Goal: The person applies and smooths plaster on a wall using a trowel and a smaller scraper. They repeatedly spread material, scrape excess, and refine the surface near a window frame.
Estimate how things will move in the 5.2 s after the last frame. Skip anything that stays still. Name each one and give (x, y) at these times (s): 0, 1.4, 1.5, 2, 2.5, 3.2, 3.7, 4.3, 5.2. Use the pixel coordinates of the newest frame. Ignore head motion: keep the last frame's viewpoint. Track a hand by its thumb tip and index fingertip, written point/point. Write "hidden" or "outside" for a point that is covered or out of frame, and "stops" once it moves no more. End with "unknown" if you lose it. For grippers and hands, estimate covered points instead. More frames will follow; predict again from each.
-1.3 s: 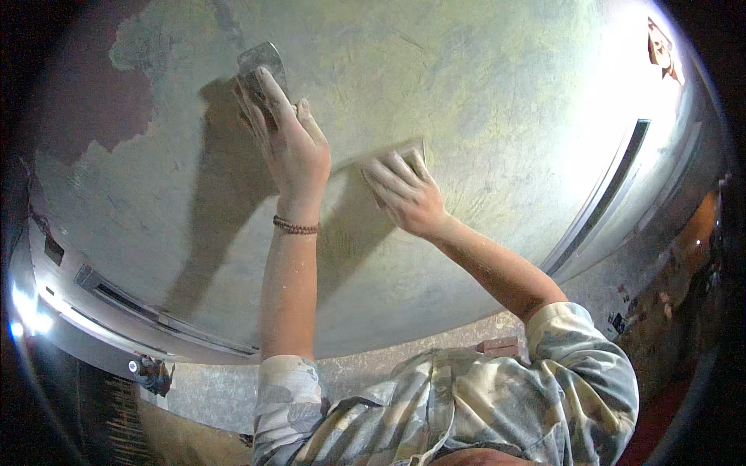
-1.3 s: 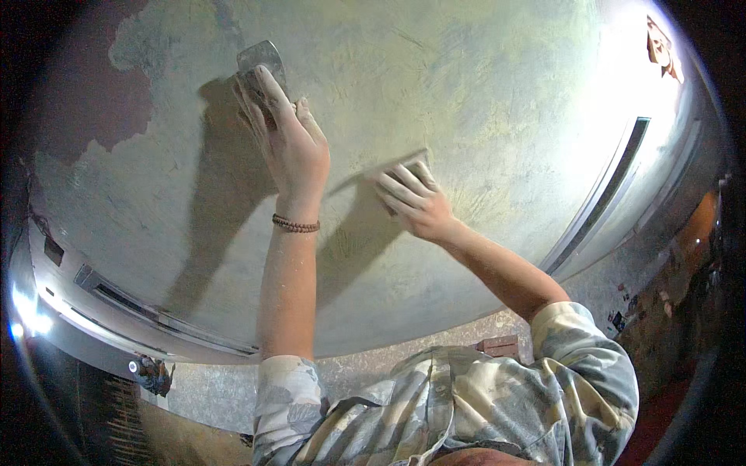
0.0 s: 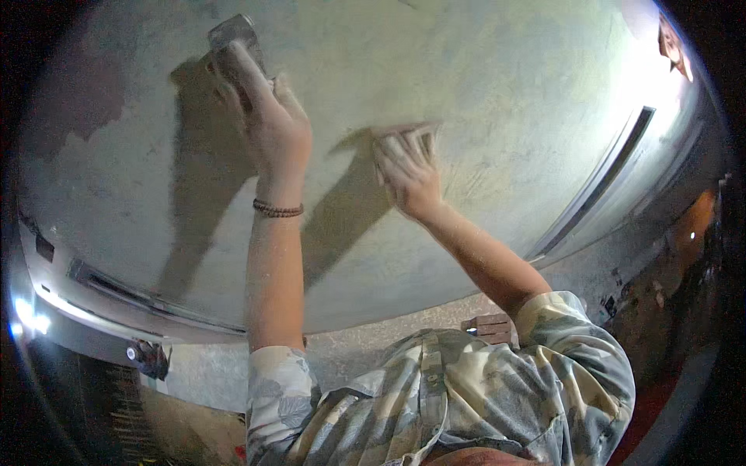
metal putty scraper: (242, 65) (251, 52) (250, 52) (254, 56) (252, 61) (251, 62) (249, 59) (247, 58) (245, 72)
folded sandpaper sheet: (404, 146) outside outside outside outside (333, 0) (393, 33) outside (429, 268)
left hand: (283, 75)/(232, 46) (283, 65)/(242, 35) (282, 64)/(240, 37) (279, 70)/(244, 36) (283, 62)/(247, 30) (279, 76)/(238, 45) (281, 68)/(238, 41) (282, 66)/(237, 42) (278, 71)/(237, 48)
right hand: (404, 159)/(400, 138) outside (415, 3)/outside outside unknown

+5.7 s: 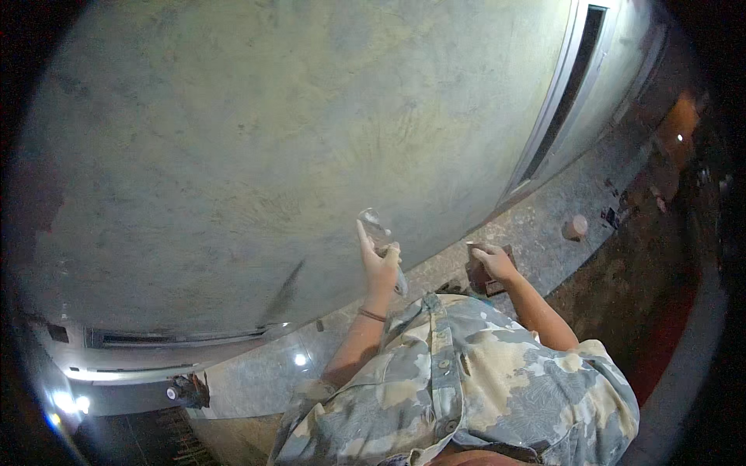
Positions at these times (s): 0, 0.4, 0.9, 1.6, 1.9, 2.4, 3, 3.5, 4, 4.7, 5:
metal putty scraper: (384, 242) (412, 254) (421, 272) (355, 228) (311, 210) (311, 180) (325, 170) (331, 176) (334, 177) (332, 182) (332, 183)
folded sandpaper sheet: (491, 266) (434, 281) (443, 291) (456, 188) (468, 98) (463, 76) (462, 71) (430, 105) (398, 153) (461, 89) (430, 105)
left hand: (393, 240)/(357, 220) (420, 246)/(414, 239) (433, 266)/(425, 261) (363, 223)/(351, 210) (322, 203)/(293, 190) (310, 177)/(299, 162) (321, 169)/(324, 156) (326, 174)/(331, 159) stops
right hand: (473, 254)/(469, 250) (429, 273)/(428, 274) (436, 289)/(437, 288) (452, 185)/(448, 181) (459, 111)/(458, 100) (442, 88)/(450, 73) (433, 87)/(440, 74) (408, 128)/(411, 114) (393, 167)/(391, 158) (428, 112)/(430, 100) (415, 129)/(410, 120)

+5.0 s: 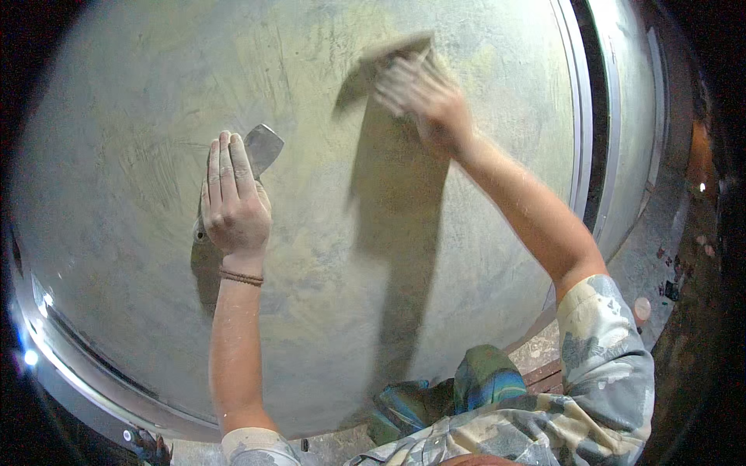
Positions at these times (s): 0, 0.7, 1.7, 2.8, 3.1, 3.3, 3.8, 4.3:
metal putty scraper: (241, 175) (240, 175) (238, 175) (254, 167) (251, 168) (249, 176) (223, 201) (195, 214)
folded sandpaper sheet: (399, 63) (399, 149) (373, 48) (356, 136) (360, 4) (344, 121) (343, 92) (279, 109)
left hand: (238, 167)/(233, 133) (233, 176)/(230, 131) (233, 175)/(232, 139) (259, 158)/(250, 126) (256, 160)/(249, 126) (257, 162)/(250, 129) (229, 184)/(214, 155) (199, 207)/(179, 179)
right hand: (386, 111)/(375, 93) (405, 168)/(388, 156) (367, 92)/(352, 75) (358, 167)/(347, 153) (360, 66)/(337, 43) (361, 151)/(329, 144) (354, 119)/(328, 111) (297, 148)/(268, 136)

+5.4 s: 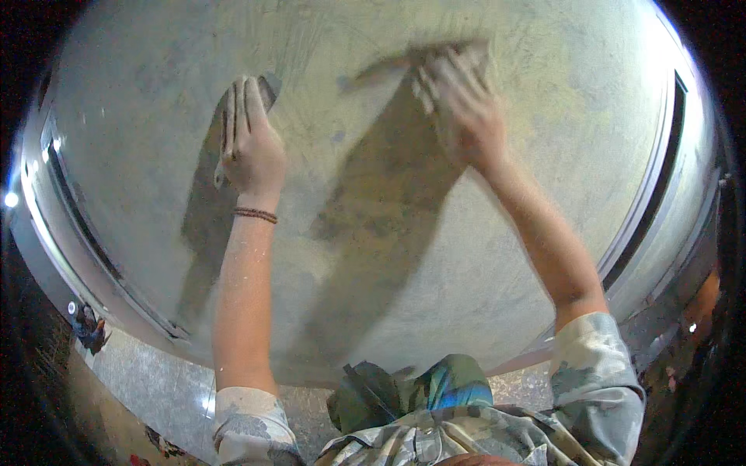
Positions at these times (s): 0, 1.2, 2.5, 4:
metal putty scraper: (248, 122) (230, 124) stops
folded sandpaper sheet: (450, 70) (522, 141) (627, 125) (463, 99)
left hand: (255, 113)/(249, 77) (232, 114)/(230, 78) (228, 114)/(225, 79) (234, 115)/(230, 81)
right hand: (438, 103)/(431, 79) (494, 179)/(499, 161) (603, 132)/(605, 114) (459, 127)/(452, 96)

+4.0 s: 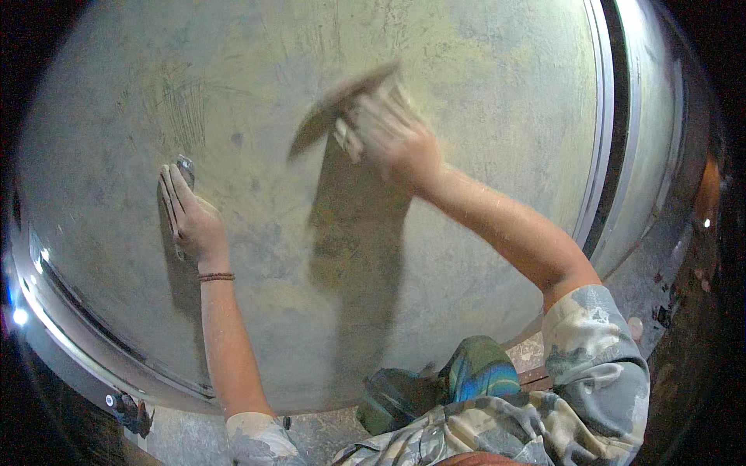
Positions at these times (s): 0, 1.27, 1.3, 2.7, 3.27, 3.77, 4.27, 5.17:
metal putty scraper: (184, 200) (182, 207) (182, 207) (263, 197) (421, 322) (452, 303) (490, 266) (437, 242)
folded sandpaper sheet: (368, 103) (364, 88) (368, 123) (465, 334) (416, 382) (439, 363) (465, 314) (421, 288)
left hand: (184, 192)/(170, 165) (181, 196)/(165, 168) (180, 197)/(165, 169) (259, 172)/(264, 171) (420, 305)/(418, 306) (317, 37)/outside (375, 141)/(355, 94) unknown
right hand: (376, 130)/(356, 105) (371, 126)/(356, 108) (371, 150)/(355, 134) (461, 344)/(459, 338) (414, 368)/(405, 362) (452, 353)/(441, 347) (475, 309)/(475, 289) (434, 279)/(429, 264)

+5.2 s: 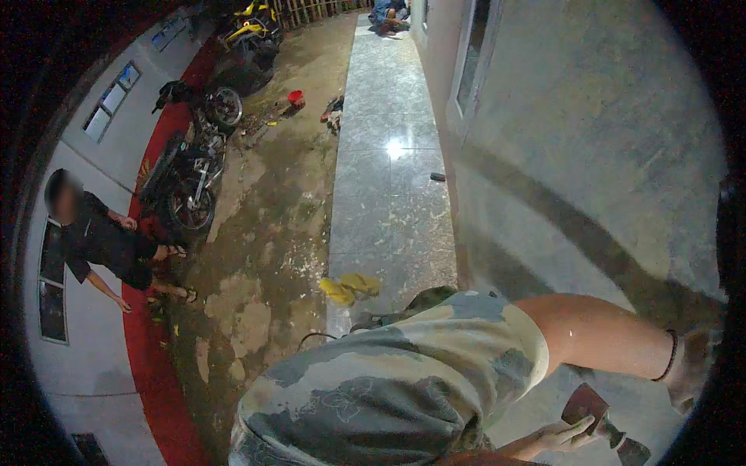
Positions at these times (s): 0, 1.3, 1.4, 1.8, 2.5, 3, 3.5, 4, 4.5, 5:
metal putty scraper: (611, 435) (620, 437) (616, 436) outside outside outside outside outside hidden hidden
folded sandpaper sheet: (585, 408) (595, 408) (591, 407) (552, 442) (511, 465) outside outside (535, 462) outside outside
right hand: (587, 424)/(598, 419) (600, 424)/(609, 419) (595, 422)/(604, 415) (556, 452)/(566, 449) outside outside outside outside/(554, 453) outside outside

